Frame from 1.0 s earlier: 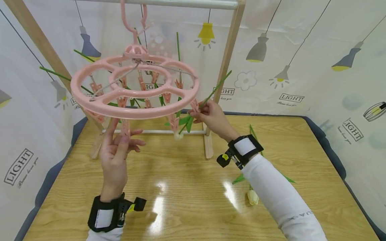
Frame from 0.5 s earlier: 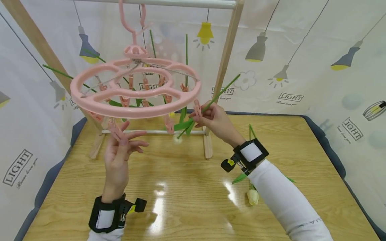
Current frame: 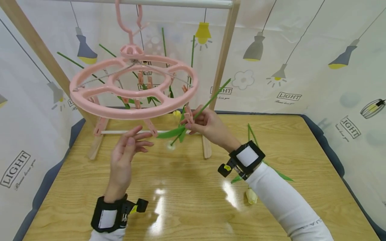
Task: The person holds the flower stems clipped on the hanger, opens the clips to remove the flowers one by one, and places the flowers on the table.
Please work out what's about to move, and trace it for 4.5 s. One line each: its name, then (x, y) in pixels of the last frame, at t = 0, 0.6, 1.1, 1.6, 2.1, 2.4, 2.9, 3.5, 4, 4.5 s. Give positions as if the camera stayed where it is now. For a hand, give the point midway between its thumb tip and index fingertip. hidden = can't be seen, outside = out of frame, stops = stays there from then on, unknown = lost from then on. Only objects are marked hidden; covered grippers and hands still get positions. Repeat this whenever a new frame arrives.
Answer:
pink round clip hanger: (134, 80) (127, 80) (125, 79) stops
white tulip: (193, 120) (179, 125) (173, 127) (163, 131) (168, 130) (168, 129) (167, 130) (165, 133) (164, 135) (162, 139)
left hand: (143, 132) (167, 133) (169, 130) (161, 129) (161, 129) (158, 128) unknown
right hand: (187, 123) (172, 133) (167, 139) (179, 137) (188, 118) (188, 114) (186, 117) (184, 112) (180, 113) (179, 114)

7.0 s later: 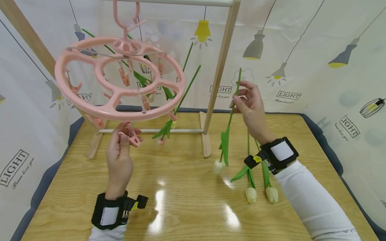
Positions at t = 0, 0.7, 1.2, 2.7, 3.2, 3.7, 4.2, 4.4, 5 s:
white tulip: (228, 129) (259, 121) (279, 122) (292, 144) (284, 151) (278, 154) (273, 156) (272, 156) (265, 152)
right hand: (234, 91) (262, 83) (276, 85) (280, 114) (272, 124) (267, 131) (260, 135) (259, 136) (257, 138)

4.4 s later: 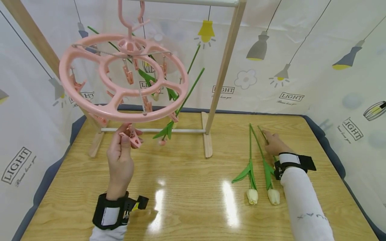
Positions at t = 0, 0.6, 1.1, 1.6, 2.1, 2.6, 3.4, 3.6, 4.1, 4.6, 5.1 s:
white tulip: (274, 157) (267, 153) (261, 145) (256, 135) (263, 146) (273, 162) stops
pink tulip: (179, 110) (179, 110) (179, 110) (179, 110) (179, 110) (179, 110) (182, 118) (183, 120) (185, 124) (183, 126) (179, 129)
left hand: (133, 126) (133, 126) (133, 126) (135, 126) (137, 125) (137, 126) (136, 127) (136, 126) (138, 126) (138, 126) (161, 126)
right hand: (261, 137) (259, 139) (253, 137) (249, 134) (219, 134) (186, 116) (177, 120) (178, 122) (179, 128) (177, 130) (172, 135)

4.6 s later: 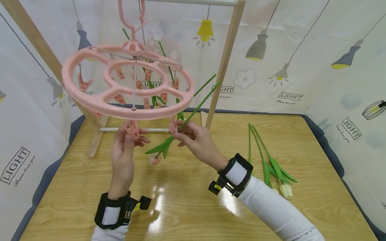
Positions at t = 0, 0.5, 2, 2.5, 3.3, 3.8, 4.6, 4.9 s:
pink tulip: (182, 126) (178, 129) (170, 130) (169, 130) (171, 129) (171, 130) (169, 131) (169, 135)
left hand: (137, 126) (160, 126) (161, 125) (161, 127) (161, 126) (160, 126) (162, 129) (161, 129)
right hand: (176, 130) (171, 134) (191, 118) (194, 110) (196, 109) (189, 112) (182, 115) (184, 115)

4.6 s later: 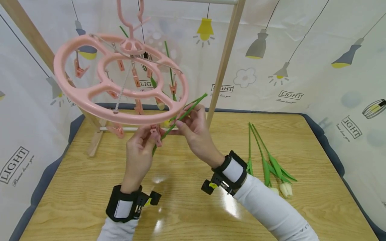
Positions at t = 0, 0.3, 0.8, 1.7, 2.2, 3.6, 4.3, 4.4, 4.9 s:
pink tulip: (168, 131) (169, 135) (181, 132) (222, 117) (243, 111) (293, 114) (296, 131) (297, 134) (293, 144)
left hand: (161, 129) (160, 129) (157, 129) (150, 126) (141, 125) (136, 126) stops
right hand: (182, 114) (184, 115) (195, 110) (227, 94) (246, 86) (291, 86) (291, 104) (289, 107) (279, 118)

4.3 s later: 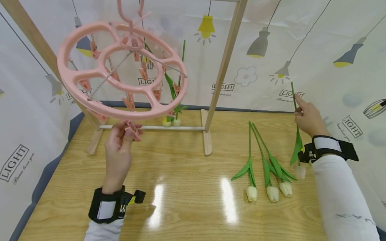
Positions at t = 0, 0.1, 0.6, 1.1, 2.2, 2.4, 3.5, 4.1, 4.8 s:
pink tulip: (297, 131) (298, 133) (294, 143) (285, 150) (271, 146) (270, 145) hidden (278, 161) (278, 161)
right hand: (292, 104) (290, 106) (280, 117) (273, 127) (262, 135) (262, 135) (246, 130) (195, 121) (177, 121)

